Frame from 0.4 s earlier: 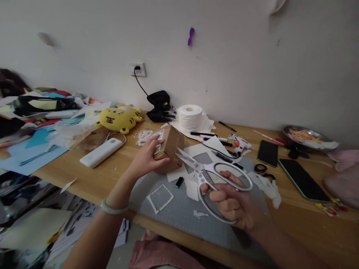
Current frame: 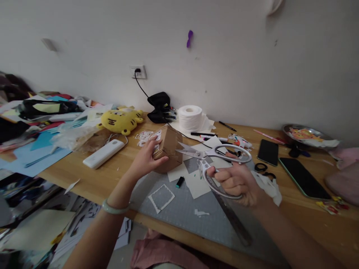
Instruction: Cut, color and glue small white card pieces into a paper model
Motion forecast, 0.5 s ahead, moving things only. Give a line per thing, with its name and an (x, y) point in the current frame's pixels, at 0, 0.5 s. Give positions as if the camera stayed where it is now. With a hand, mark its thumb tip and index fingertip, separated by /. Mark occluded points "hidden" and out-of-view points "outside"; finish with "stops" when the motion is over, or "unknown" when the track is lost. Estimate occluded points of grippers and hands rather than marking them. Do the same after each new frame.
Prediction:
white-handled scissors: (206, 159) (232, 180)
small brown cardboard box: (168, 149) (155, 150)
left hand: (167, 157)/(162, 142) (149, 148)/(145, 144)
right hand: (217, 164)/(215, 168) (235, 186)/(234, 189)

